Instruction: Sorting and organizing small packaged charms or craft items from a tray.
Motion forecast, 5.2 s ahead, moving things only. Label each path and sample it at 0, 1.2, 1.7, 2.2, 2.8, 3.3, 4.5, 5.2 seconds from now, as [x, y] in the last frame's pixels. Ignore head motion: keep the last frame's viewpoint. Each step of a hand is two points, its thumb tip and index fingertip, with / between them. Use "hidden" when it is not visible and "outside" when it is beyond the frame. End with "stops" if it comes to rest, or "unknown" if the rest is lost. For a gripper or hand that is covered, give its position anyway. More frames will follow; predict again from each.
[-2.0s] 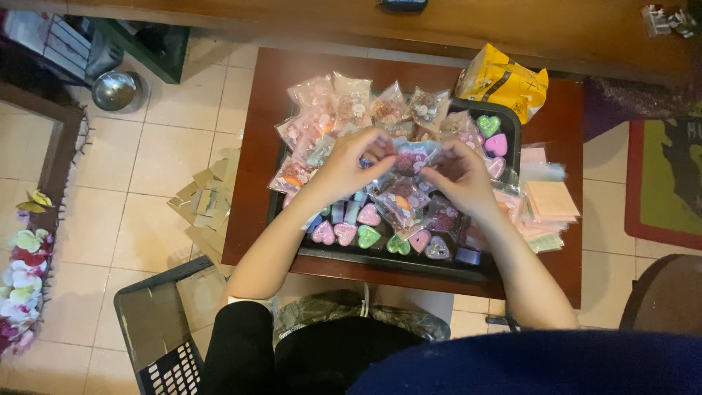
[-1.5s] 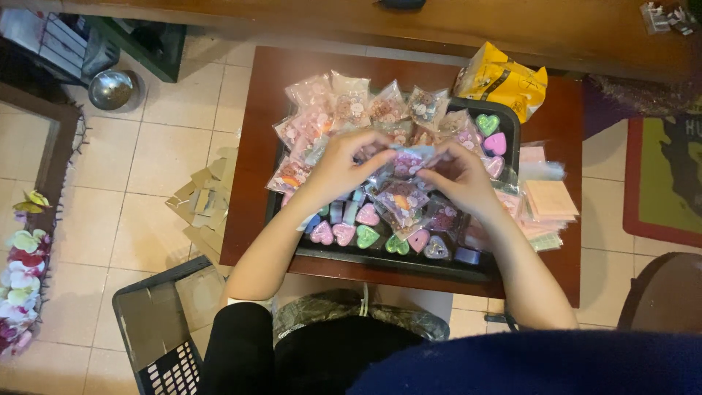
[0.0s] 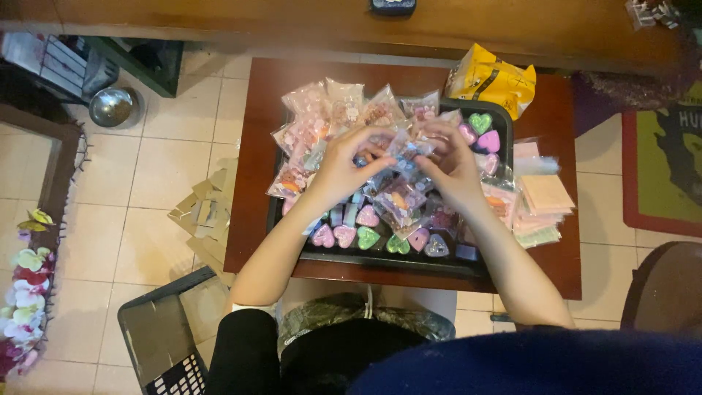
blue cartoon charm packet: [406, 151] [406, 148] [426, 133] [428, 130] hidden hidden hidden hidden
blue cartoon charm packet: hidden hidden hidden [354, 151] [403, 148] [412, 143] [409, 143] [397, 152]
left hand: [393, 162]/[393, 135] [389, 162]/[386, 139] [383, 154]/[377, 134] [359, 158]/[333, 128] [398, 161]/[382, 133] [392, 160]/[391, 133] [388, 155]/[391, 132] [387, 156]/[394, 138]
right hand: [418, 163]/[427, 131] [417, 169]/[437, 124] [443, 148]/[465, 113] [433, 142]/[455, 124] [406, 176]/[416, 145] [424, 163]/[433, 142] [422, 164]/[428, 144] [418, 174]/[416, 148]

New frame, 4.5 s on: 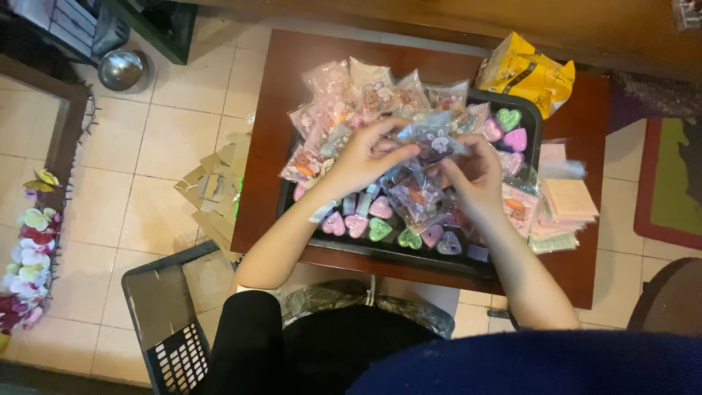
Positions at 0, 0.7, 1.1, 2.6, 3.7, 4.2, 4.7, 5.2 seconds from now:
blue cartoon charm packet: [432, 139] [418, 147] [372, 127] [372, 126] [369, 126] [372, 134] [366, 130] [373, 125]
left hand: [409, 150]/[414, 126] [409, 151]/[418, 132] [366, 133]/[368, 115] [354, 133]/[360, 114] [357, 127]/[355, 112] [357, 126]/[361, 111] [352, 122]/[355, 108] [354, 114]/[351, 118]
right hand: [442, 162]/[451, 142] [437, 172]/[438, 145] [392, 149]/[386, 125] [378, 148]/[382, 120] [384, 145]/[386, 114] [383, 144]/[379, 120] [383, 140]/[385, 116] [392, 128]/[392, 107]

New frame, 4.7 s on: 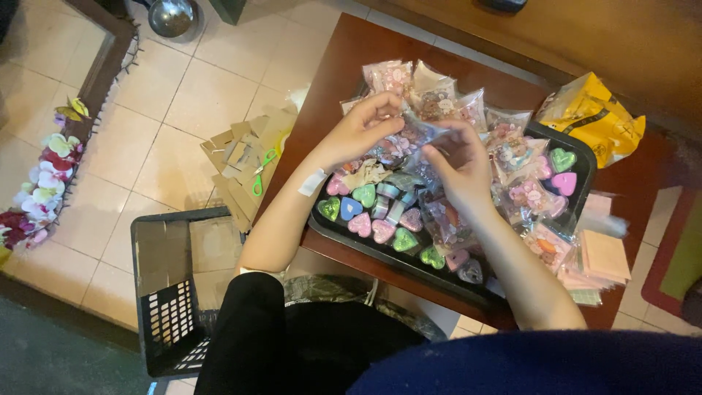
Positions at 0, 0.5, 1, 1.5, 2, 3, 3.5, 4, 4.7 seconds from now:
blue cartoon charm packet: [411, 136] [420, 133] [428, 128] [424, 126] [418, 133] [452, 137] [505, 159] [506, 149] [505, 153]
blue cartoon charm packet: hidden hidden hidden hidden hidden hidden [400, 152] [402, 148] [439, 187]
left hand: [399, 125]/[404, 111] [405, 118]/[400, 121] [408, 128]/[411, 108] [404, 133]/[410, 112] [406, 127]/[411, 112] [420, 149]/[424, 125] [413, 121]/[411, 107] [397, 141]/[394, 126] [440, 175]/[446, 152]
right hand: [426, 151]/[435, 126] [439, 140]/[444, 119] [433, 142]/[442, 107] [438, 139]/[442, 114] [435, 142]/[441, 122] [480, 128]/[491, 128] [532, 160]/[541, 158] [529, 165]/[549, 151] [432, 212]/[451, 174]

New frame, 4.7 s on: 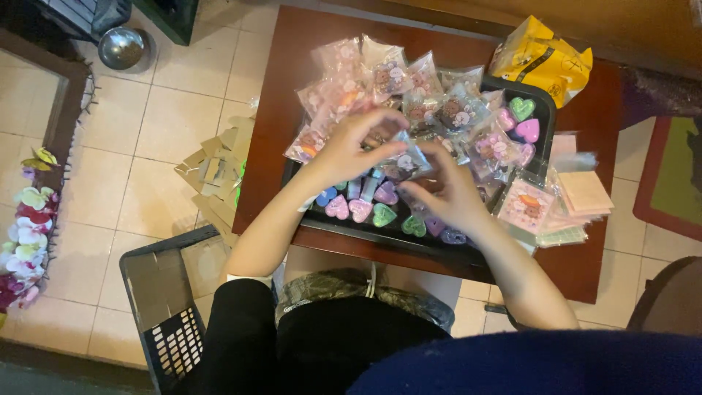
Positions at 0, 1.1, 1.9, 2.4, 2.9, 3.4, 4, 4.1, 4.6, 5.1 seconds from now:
blue cartoon charm packet: [404, 161] [430, 156] [331, 75] [356, 121] stops
pink packet with orange charm: [347, 101] [347, 101] [347, 101] [347, 99] [346, 98] [412, 141] [423, 149] stops
left hand: [402, 150]/[404, 127] [401, 163]/[403, 151] [308, 80]/[302, 67] [342, 110]/[342, 102] [341, 103]/[326, 81] [399, 158]/[399, 139] [407, 167]/[404, 145] [406, 168]/[400, 148] [407, 155]/[413, 133] [405, 161]/[408, 146]
right hand: [405, 189]/[415, 148] [423, 183]/[430, 146] [426, 173]/[433, 144] [424, 171]/[429, 147] [425, 170]/[429, 149] [425, 178]/[438, 140] [426, 179]/[436, 135] [428, 179]/[440, 135] [435, 172]/[434, 143] [435, 174]/[448, 149]

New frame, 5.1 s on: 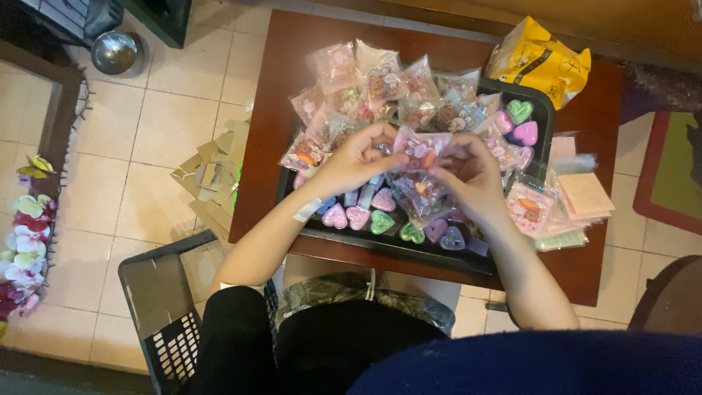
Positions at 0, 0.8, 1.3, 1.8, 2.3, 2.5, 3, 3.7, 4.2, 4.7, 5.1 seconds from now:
pink packet with orange charm: [420, 150] [415, 156] [416, 151] [415, 151] [425, 162] [422, 164] [451, 131] [428, 139] [380, 98] [350, 92] [350, 92]
left hand: [399, 162]/[403, 147] [406, 177]/[403, 142] [400, 166]/[406, 139] [405, 174]/[412, 136] [404, 168]/[414, 148] [404, 167]/[411, 150] [303, 130]/[286, 121] [289, 110]/[269, 101] [309, 107]/[297, 96] [321, 95]/[303, 61] [354, 116]/[352, 75]
right hand: [431, 174]/[444, 149] [430, 172]/[437, 146] [431, 170]/[441, 149] [435, 164]/[442, 148] [424, 177]/[428, 151] [417, 184]/[423, 151] [455, 149]/[480, 116] [452, 158]/[464, 121] [405, 113]/[404, 87] [504, 153]/[508, 128] [521, 141]/[524, 132]

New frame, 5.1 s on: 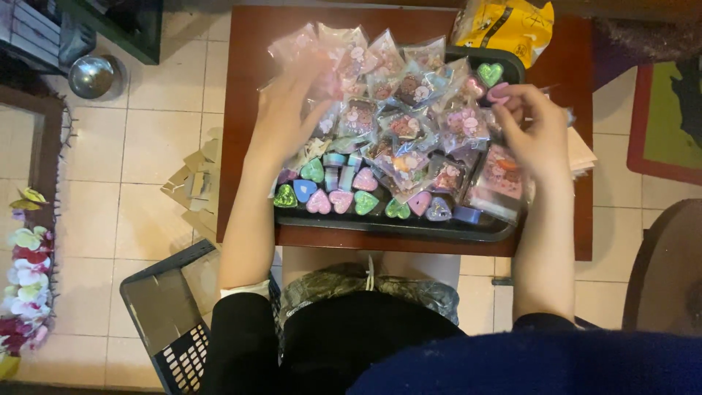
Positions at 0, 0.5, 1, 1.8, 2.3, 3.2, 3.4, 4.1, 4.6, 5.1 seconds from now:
teal glitter heart box: [346, 145] [346, 145] [346, 145] [399, 142] [406, 136] [428, 134] [428, 129] [413, 147] [409, 138] [388, 152]
small beige wiping cloth: [311, 151] [311, 151] [311, 151] [312, 147] [344, 126] [413, 133] [407, 136] [396, 142] [380, 132] [298, 120]
left hand: [331, 103]/[323, 62] [321, 150]/[321, 109] [340, 182]/[354, 164] [310, 159]/[294, 140] [336, 109]/[324, 102] [397, 164]/[416, 118] [401, 165]/[416, 115] [388, 150]/[407, 136] [385, 137]/[403, 114] [297, 134]/[291, 91]
right hand: [496, 109]/[497, 99] [456, 155]/[458, 141] [460, 151]/[459, 141] [397, 159]/[398, 118] [406, 156]/[416, 117] [421, 154]/[433, 114] [423, 150]/[438, 118] [408, 160]/[419, 127] [405, 159]/[416, 119] [391, 172]/[388, 134]

